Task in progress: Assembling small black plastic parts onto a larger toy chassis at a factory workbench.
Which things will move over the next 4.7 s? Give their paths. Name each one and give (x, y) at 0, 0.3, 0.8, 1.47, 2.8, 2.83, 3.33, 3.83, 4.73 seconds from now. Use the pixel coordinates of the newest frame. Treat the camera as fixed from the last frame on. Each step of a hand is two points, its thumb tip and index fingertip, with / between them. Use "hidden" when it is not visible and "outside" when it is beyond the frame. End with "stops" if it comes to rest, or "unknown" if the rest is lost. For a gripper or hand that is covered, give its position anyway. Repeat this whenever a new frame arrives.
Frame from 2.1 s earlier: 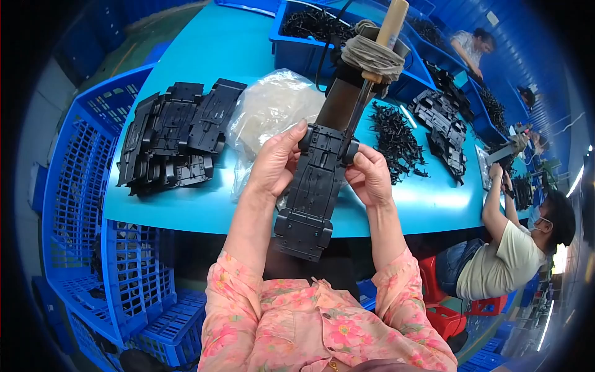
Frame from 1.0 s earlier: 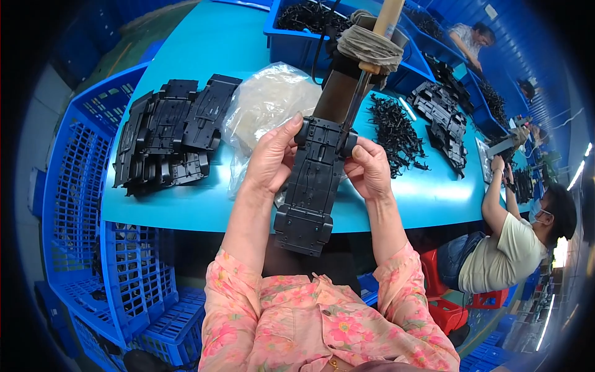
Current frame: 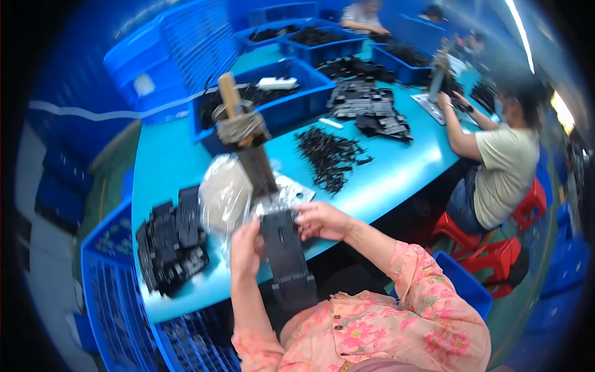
black plastic toy car chassis: (286, 258) (325, 264) (386, 138) (371, 83) hidden hidden hidden hidden hidden
black plastic toy car chassis: (190, 215) (190, 215) (190, 215) (190, 215) (190, 215) (190, 215) (187, 211) (187, 211) (186, 229)
left hand: (253, 219)/(256, 232) (248, 246)/(257, 249) (244, 253)/(250, 255) (243, 262)/(250, 265) (245, 248)/(248, 239) (247, 248)/(250, 240) (195, 213)/(183, 201) (193, 211)/(176, 198) (172, 231)/(169, 227)
right hand: (300, 219)/(287, 212) (340, 224)/(325, 218) (416, 152)/(412, 149) (372, 158)/(365, 155) (393, 156)/(387, 154) (393, 156)/(387, 154) (395, 159)/(390, 158) stops

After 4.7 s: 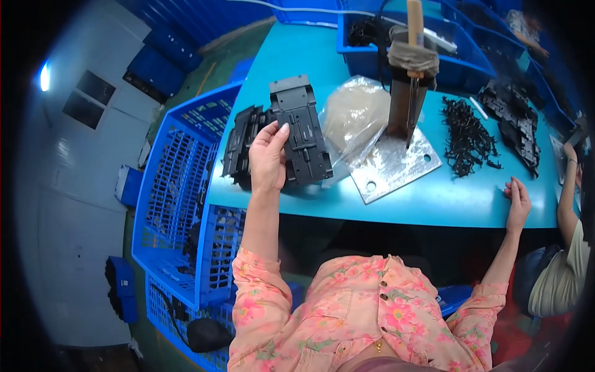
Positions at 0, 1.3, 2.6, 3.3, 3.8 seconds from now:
black plastic toy car chassis: (300, 131) (386, 230) (381, 222) (388, 240) (388, 243)
small black plastic part: (494, 166) (494, 166) (485, 183) (406, 204) (398, 208)
left hand: (286, 126)/(283, 121) (351, 223)/(367, 210) (386, 212)/(395, 197) (403, 227)/(406, 210) (400, 226)/(398, 204)
right hand: (515, 183)/(512, 178) (448, 207)/(437, 203) (492, 182)/(492, 178) (415, 209)/(413, 195) (408, 215)/(407, 203)

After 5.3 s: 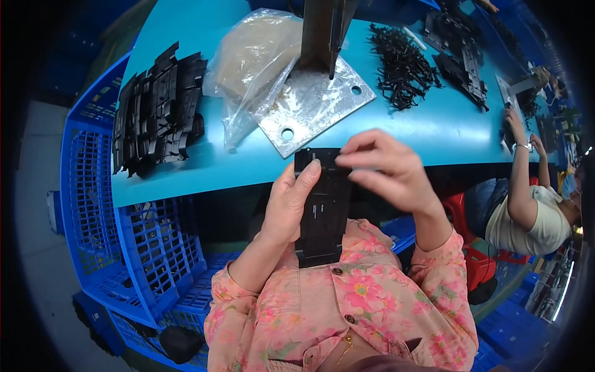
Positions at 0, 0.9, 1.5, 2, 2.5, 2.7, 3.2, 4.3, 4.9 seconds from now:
black plastic toy car chassis: (322, 206) (324, 208) (322, 209) (324, 209) (323, 209) (323, 210) (325, 201) (328, 196) (332, 189)
left hand: (315, 163)/(326, 158) (317, 163)/(331, 162) (312, 163)/(328, 160) (313, 161)/(331, 162) (314, 165)/(331, 164) (318, 168)/(330, 164) (310, 170)/(308, 154) (311, 168)/(306, 149) (305, 141)/(304, 133)
right hand: (357, 178)/(347, 164) (357, 177)/(348, 162) (353, 180)/(347, 163) (356, 176)/(350, 162) (357, 178)/(349, 163) (355, 181)/(352, 168) (349, 180)/(348, 168) (344, 151)/(325, 136) (364, 140)/(345, 137)

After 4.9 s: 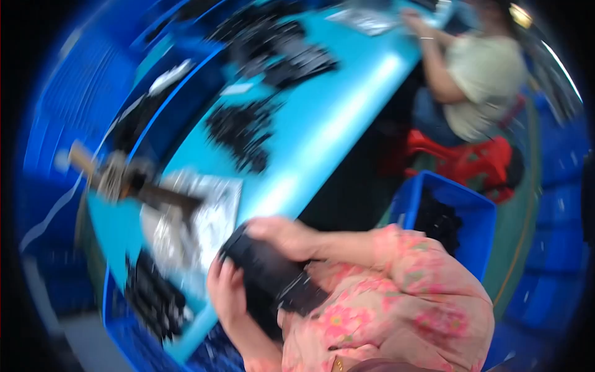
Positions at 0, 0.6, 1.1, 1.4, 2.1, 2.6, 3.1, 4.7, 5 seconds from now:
black plastic toy car chassis: (271, 271) (269, 267) (258, 261) (250, 249) (245, 246) stops
left hand: (229, 256)/(226, 250) (225, 255)/(229, 246) (212, 244)/(218, 238) (203, 237)/(211, 230) (204, 231)/(209, 222) (201, 234)/(209, 223) (199, 239)/(207, 228) (200, 238)/(207, 223) (203, 233)/(210, 222)
right hand: (255, 225)/(245, 233) (252, 219)/(249, 228) (237, 208)/(235, 218) (228, 197)/(229, 207) (230, 195)/(229, 201) (232, 196)/(229, 198) (231, 198)/(228, 199) (232, 197)/(227, 201) (232, 196)/(235, 204)

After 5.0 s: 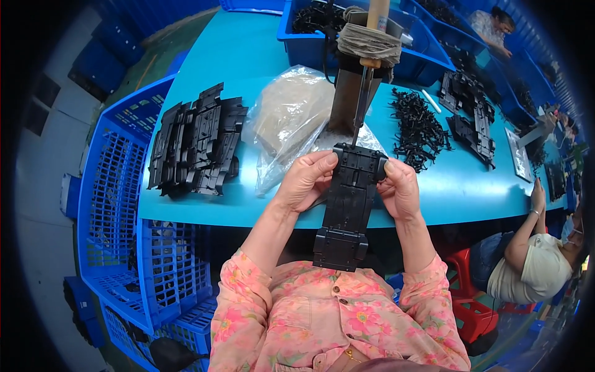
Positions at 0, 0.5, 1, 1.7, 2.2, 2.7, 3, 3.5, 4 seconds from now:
black plastic toy car chassis: (349, 206) (353, 207) (354, 206) (354, 206) (352, 207) (334, 202) (325, 198) (320, 195) (318, 192)
left hand: (333, 159)/(343, 158) (336, 158)/(348, 158) (338, 160)/(349, 156) (338, 159)/(351, 156) (339, 161)/(352, 156) (320, 148)/(331, 153) (308, 143)/(320, 150) (306, 141)/(324, 147) (309, 139)/(325, 146)
right hand: (389, 165)/(379, 170) (393, 166)/(387, 175) (396, 166)/(381, 166) (397, 166)/(383, 164) (398, 166)/(384, 166) (377, 158)/(365, 163) (370, 155)/(357, 162) (371, 157)/(357, 162) (370, 160)/(360, 167)

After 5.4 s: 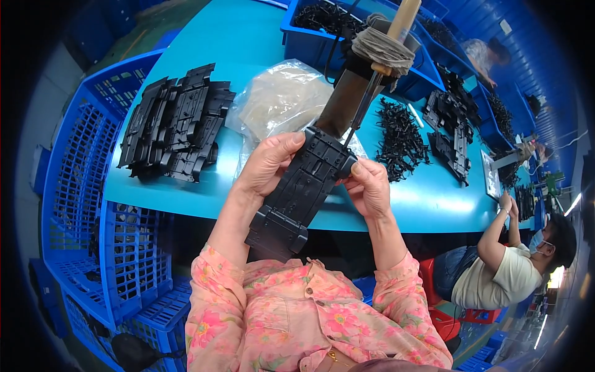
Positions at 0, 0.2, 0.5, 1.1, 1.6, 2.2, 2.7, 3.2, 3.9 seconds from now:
black plastic toy car chassis: (300, 193) (301, 193) (300, 192) (321, 196) (328, 189) (343, 187) stops
left hand: (299, 135)/(312, 144) (300, 135)/(312, 144) (296, 136)/(309, 146) (311, 141)/(321, 147) (324, 131)/(331, 138) (331, 135)/(339, 136) (336, 137)/(342, 136) stops
right hand: (356, 163)/(341, 164) (357, 165)/(341, 166) (356, 164)/(341, 165) (367, 158)/(354, 159) (374, 146)/(363, 151) (385, 144)/(376, 153) (388, 146)/(384, 160) (389, 147)/(381, 157) (390, 149)/(380, 154)

